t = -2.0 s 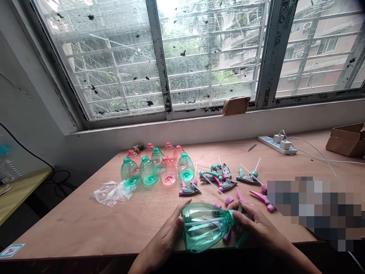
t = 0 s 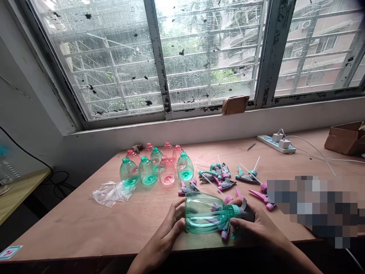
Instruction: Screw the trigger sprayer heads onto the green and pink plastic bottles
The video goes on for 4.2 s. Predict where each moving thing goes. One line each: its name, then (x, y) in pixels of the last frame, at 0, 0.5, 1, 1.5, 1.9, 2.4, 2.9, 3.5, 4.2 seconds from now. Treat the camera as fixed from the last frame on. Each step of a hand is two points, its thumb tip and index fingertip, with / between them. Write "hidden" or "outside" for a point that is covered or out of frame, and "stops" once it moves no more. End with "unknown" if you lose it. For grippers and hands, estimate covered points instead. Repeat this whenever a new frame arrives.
green translucent plastic bottle: (206, 213) (205, 212) (206, 215) (205, 211) (205, 211) (205, 215) (206, 219) (206, 231) (204, 220)
left hand: (183, 217)/(188, 196) (186, 222)/(188, 197) (190, 235)/(186, 194) (191, 226)/(188, 196) (194, 238)/(184, 194) (180, 213)/(186, 211) (182, 219)/(186, 202) (191, 256)/(198, 210) (180, 230)/(185, 199)

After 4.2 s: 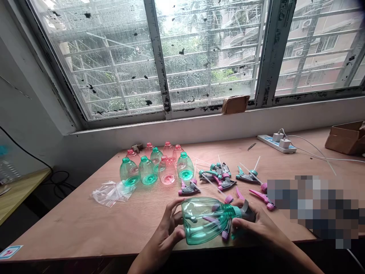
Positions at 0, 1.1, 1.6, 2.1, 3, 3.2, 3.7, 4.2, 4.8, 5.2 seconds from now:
green translucent plastic bottle: (205, 220) (204, 218) (206, 216) (205, 216) (207, 214) (206, 212) (205, 214) (208, 210) (208, 215) (208, 215)
left hand: (180, 230)/(185, 199) (195, 243)/(186, 197) (196, 243)/(189, 197) (199, 253)/(189, 195) (196, 235)/(193, 204) (195, 231)/(193, 205) (194, 240)/(186, 193) (190, 234)/(189, 197) (195, 242)/(188, 197) (195, 242)/(186, 195)

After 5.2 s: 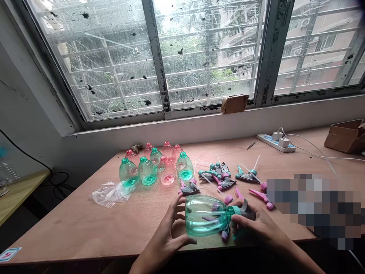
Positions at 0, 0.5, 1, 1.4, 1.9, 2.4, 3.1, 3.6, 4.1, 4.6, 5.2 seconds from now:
green translucent plastic bottle: (207, 215) (208, 215) (206, 216) (207, 223) (205, 217) (206, 220) (208, 228) stops
left hand: (194, 243)/(186, 195) (195, 239)/(191, 197) (194, 237)/(193, 202) (200, 262)/(186, 193) (189, 233)/(186, 194) (197, 249)/(188, 196) (194, 234)/(200, 210) (186, 218)/(193, 206) (188, 219)/(200, 217) (188, 221)/(196, 212) (186, 221)/(191, 202)

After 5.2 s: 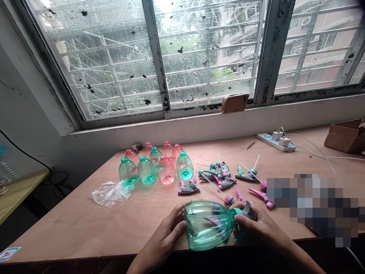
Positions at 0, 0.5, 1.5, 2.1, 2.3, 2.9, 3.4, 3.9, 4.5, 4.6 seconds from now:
left hand: (186, 221)/(191, 201) (184, 220)/(185, 195) (187, 220)/(198, 222) (187, 221)/(196, 214) (188, 221)/(193, 248) (192, 226)/(203, 228) (184, 220)/(188, 200) (187, 218)/(195, 207) (189, 223)/(205, 234) (189, 226)/(203, 224)

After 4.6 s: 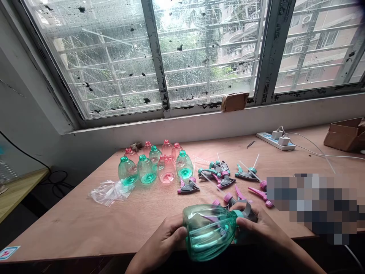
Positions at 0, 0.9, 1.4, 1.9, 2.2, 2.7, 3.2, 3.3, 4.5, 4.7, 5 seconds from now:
left hand: (188, 225)/(202, 223) (186, 221)/(188, 196) (187, 220)/(198, 212) (188, 220)/(198, 212) (187, 221)/(193, 203) (192, 228)/(205, 219) (188, 229)/(196, 207) (190, 229)/(200, 212) (185, 227)/(190, 200) (189, 228)/(199, 212) (188, 226)/(203, 219)

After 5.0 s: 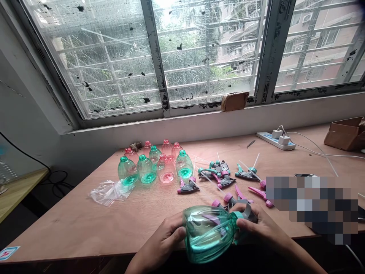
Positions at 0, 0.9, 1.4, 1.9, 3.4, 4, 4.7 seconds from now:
left hand: (188, 226)/(203, 219) (188, 224)/(198, 208) (190, 226)/(204, 219) (188, 221)/(196, 205) (189, 228)/(201, 227) (188, 225)/(194, 206) (189, 224)/(199, 212)

